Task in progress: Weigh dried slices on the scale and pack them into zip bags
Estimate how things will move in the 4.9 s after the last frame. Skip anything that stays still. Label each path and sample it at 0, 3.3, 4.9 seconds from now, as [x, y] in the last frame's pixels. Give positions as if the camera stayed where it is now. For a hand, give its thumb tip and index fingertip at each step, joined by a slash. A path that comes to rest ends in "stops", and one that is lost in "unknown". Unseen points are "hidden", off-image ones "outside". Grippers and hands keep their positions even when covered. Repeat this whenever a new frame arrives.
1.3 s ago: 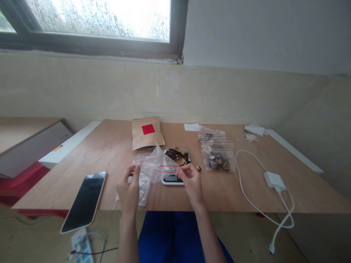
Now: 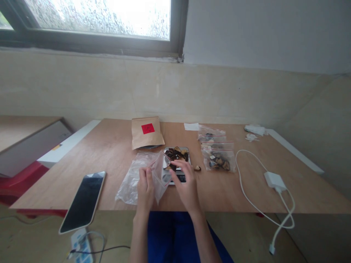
bunch of brown dried slices: [176, 156] [176, 156] [163, 162]
right hand: [173, 170]/[172, 163] [169, 174]/[164, 167] [161, 163]/[160, 171]

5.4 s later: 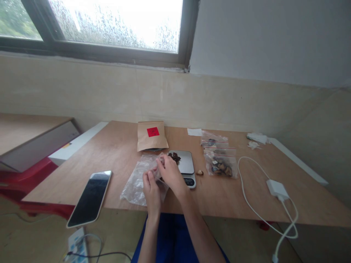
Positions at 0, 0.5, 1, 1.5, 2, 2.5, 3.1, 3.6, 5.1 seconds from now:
clear zip bag with red seal: [160, 181] [159, 177] [162, 176] [164, 177] [162, 181] [164, 181] [164, 172] [177, 169] [186, 177]
bunch of brown dried slices: [173, 158] [159, 174] [161, 173] [163, 174] [163, 177] [166, 178] [164, 171] [178, 172] [185, 180]
left hand: [150, 171]/[155, 169] [144, 172]/[151, 170] [147, 170]/[153, 170] [150, 170]/[156, 170] [150, 170]/[155, 170] [153, 170]/[158, 169] [148, 171]/[152, 168] [160, 170]/[158, 165] [168, 169]/[170, 169]
right hand: [158, 158]/[157, 158] [172, 153]/[170, 147] [168, 159]/[169, 159] [171, 154]/[172, 157] [158, 165]/[161, 169] [162, 149]/[162, 160] [171, 172]/[177, 162] [192, 167]/[185, 166] [208, 169]/[199, 167]

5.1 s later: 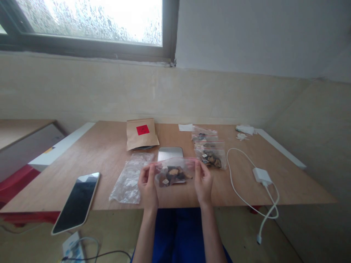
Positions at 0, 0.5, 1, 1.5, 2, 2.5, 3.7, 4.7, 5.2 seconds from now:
right hand: [195, 162]/[187, 162] [193, 162]/[186, 162] [196, 162]/[190, 162] [196, 161]/[189, 164] [191, 163]/[188, 163] [189, 164]/[188, 165] [185, 165]/[183, 163] stops

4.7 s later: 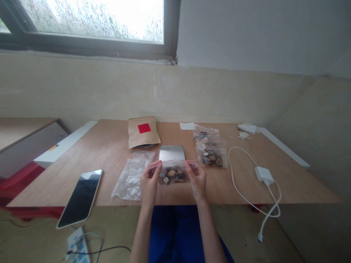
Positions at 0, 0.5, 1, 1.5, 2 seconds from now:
left hand: [162, 165]/[162, 164] [161, 166]/[161, 167] [164, 167]/[164, 170] [168, 168]/[168, 168] [166, 169]/[166, 171]

